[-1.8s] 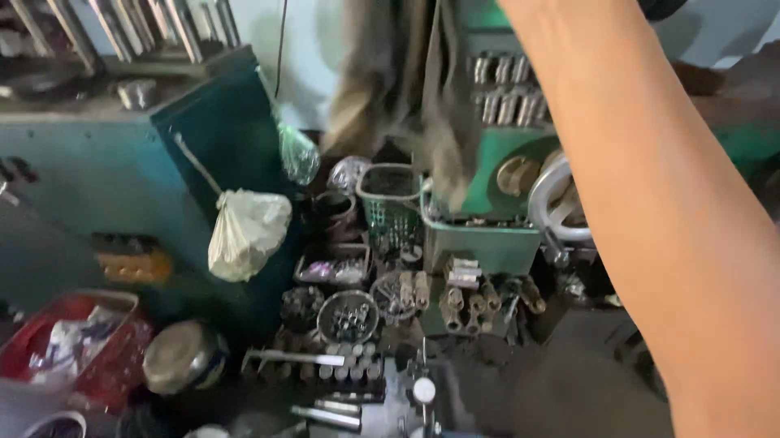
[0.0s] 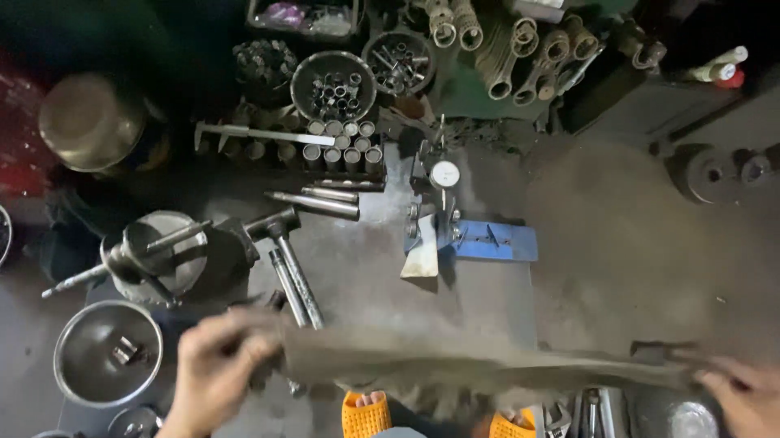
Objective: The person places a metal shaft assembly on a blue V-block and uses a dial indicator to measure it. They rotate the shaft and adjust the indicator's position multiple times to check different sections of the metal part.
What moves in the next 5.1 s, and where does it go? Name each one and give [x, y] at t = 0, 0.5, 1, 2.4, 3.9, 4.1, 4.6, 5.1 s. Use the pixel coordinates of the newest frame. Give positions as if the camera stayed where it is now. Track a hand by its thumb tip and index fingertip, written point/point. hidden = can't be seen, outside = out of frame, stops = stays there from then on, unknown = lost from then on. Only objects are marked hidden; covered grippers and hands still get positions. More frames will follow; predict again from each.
olive-grey cloth with red print: [469, 369] [456, 392] [444, 416] [458, 423] stops
blue V-block roller stand: [473, 238] [473, 238] [473, 238] [472, 249] [508, 277] stops
white plastic sheet: [422, 253] [422, 253] [422, 253] [422, 253] [432, 340] [408, 295] [402, 258] [402, 258]
left hand: [269, 337]/[280, 324] [304, 435]/[318, 423] outside [422, 252]/[424, 221] [442, 357]/[423, 336] [405, 326]/[390, 279] [385, 286]/[368, 247] [155, 314]/[120, 300]
right hand: [691, 367]/[686, 356] [738, 432]/[727, 423] unknown

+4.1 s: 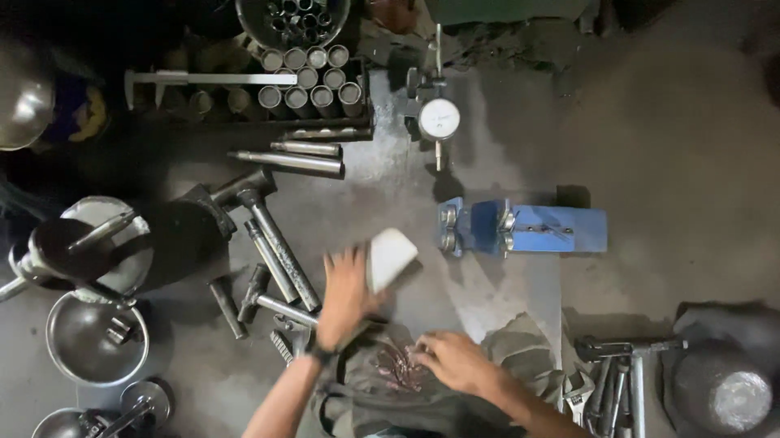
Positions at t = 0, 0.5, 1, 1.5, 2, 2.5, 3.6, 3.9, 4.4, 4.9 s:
white plastic sheet: [390, 258] [380, 216] stops
steel crankshaft with connecting rod: [58, 253] [58, 253] [58, 253] [103, 270] [465, 229] [463, 223] [465, 225] [465, 225] [457, 221] [464, 225]
left hand: [387, 293]/[368, 241] [353, 262]/[327, 218] [72, 331]/[32, 316] [38, 284]/[37, 275] [478, 238]/[481, 219] [493, 229]/[488, 213] [428, 296]/[432, 281] [411, 252]/[413, 239] [408, 218]/[423, 205] [409, 223]/[422, 210]
right hand: [414, 360]/[419, 353] [425, 329]/[424, 311] [396, 361]/[386, 343] [525, 246]/[526, 231] [561, 227]/[548, 217] [529, 220]/[525, 220] [493, 229]/[496, 220] [531, 227]/[543, 207] [531, 219]/[531, 230] [465, 247]/[469, 206]

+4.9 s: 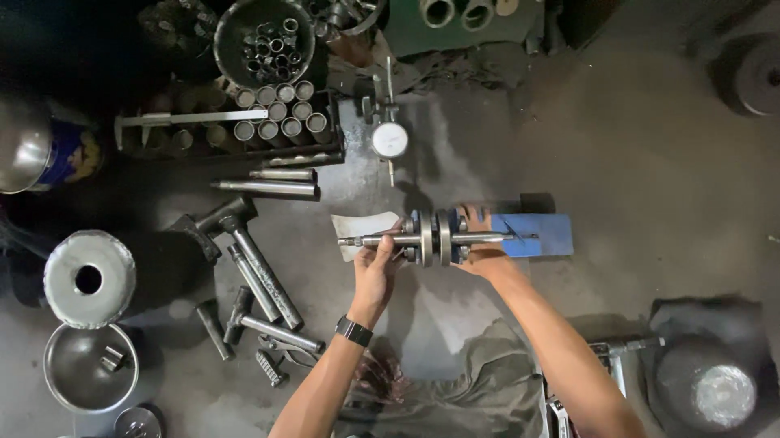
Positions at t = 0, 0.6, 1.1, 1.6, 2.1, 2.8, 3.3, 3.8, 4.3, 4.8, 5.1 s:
left hand: [386, 237]/[399, 225] [388, 240]/[395, 224] [388, 240]/[395, 225] [392, 239]/[399, 223] [397, 242]/[398, 221] [399, 242]/[398, 222] [399, 242]/[399, 222] [398, 243]/[398, 223] [418, 260]/[412, 235] stops
right hand: [449, 258]/[450, 218] [443, 251]/[443, 218] [442, 253]/[442, 222] [441, 252]/[439, 224] [439, 254]/[439, 218] [440, 252]/[438, 216] [439, 251]/[439, 215] [439, 255]/[441, 213] [513, 209]/[499, 235] [497, 237]/[494, 234] [502, 228]/[495, 225]

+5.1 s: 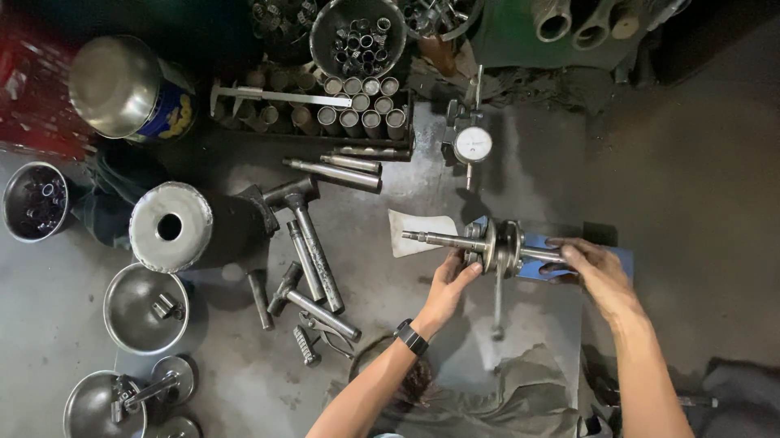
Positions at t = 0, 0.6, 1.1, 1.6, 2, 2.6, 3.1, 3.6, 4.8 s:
steel crankshaft with connecting rod: [502, 247] [498, 244] [497, 242] [494, 241] [493, 240] [487, 240] [487, 240] [487, 240] [498, 241]
left hand: [475, 267]/[467, 242] [466, 260]/[465, 243] [462, 259]/[460, 243] [463, 260]/[462, 242] [463, 260]/[459, 242] [460, 262]/[459, 245] [461, 261]/[458, 244] [464, 259]/[463, 241] [474, 259]/[463, 238]
right hand: [563, 248]/[554, 244] [555, 256]/[553, 253] [555, 251]/[550, 254] [558, 242]/[545, 256] [537, 269]/[547, 230] [492, 264]/[504, 222] [490, 262]/[500, 223] [503, 264]/[508, 223] [544, 263]/[547, 238]

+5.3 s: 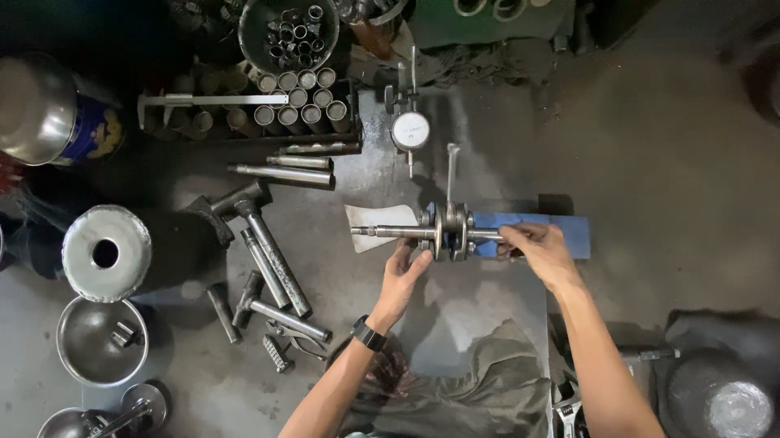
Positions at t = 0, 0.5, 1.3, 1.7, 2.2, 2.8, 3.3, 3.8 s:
left hand: [427, 255]/[421, 233] [428, 254]/[423, 234] [386, 259]/[387, 268] [387, 260]/[390, 269] [389, 256]/[401, 256] [424, 262]/[414, 239] [428, 261]/[420, 243] [428, 263]/[421, 245]
right hand: [507, 227]/[501, 241] [511, 227]/[502, 234] [517, 223]/[508, 233] [510, 233]/[505, 224] [511, 234]/[507, 232] [519, 222]/[508, 233] [505, 244]/[505, 227] [510, 231]/[504, 235]

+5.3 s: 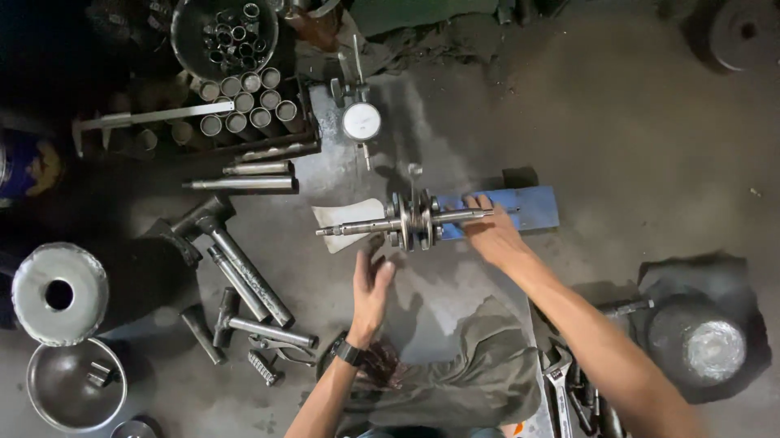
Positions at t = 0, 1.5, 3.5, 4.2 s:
blue V-block roller stand: [474, 215] [449, 218] [463, 220] [464, 223]
steel crankshaft with connecting rod: [413, 221] [413, 221] [430, 221] [441, 241]
left hand: [388, 263]/[379, 238] [373, 234]/[376, 218] [362, 245]/[362, 226] [318, 179]/[313, 168]
right hand: [469, 225]/[459, 210] [515, 215]/[514, 188] [468, 228]/[474, 227] [425, 308]/[430, 306]

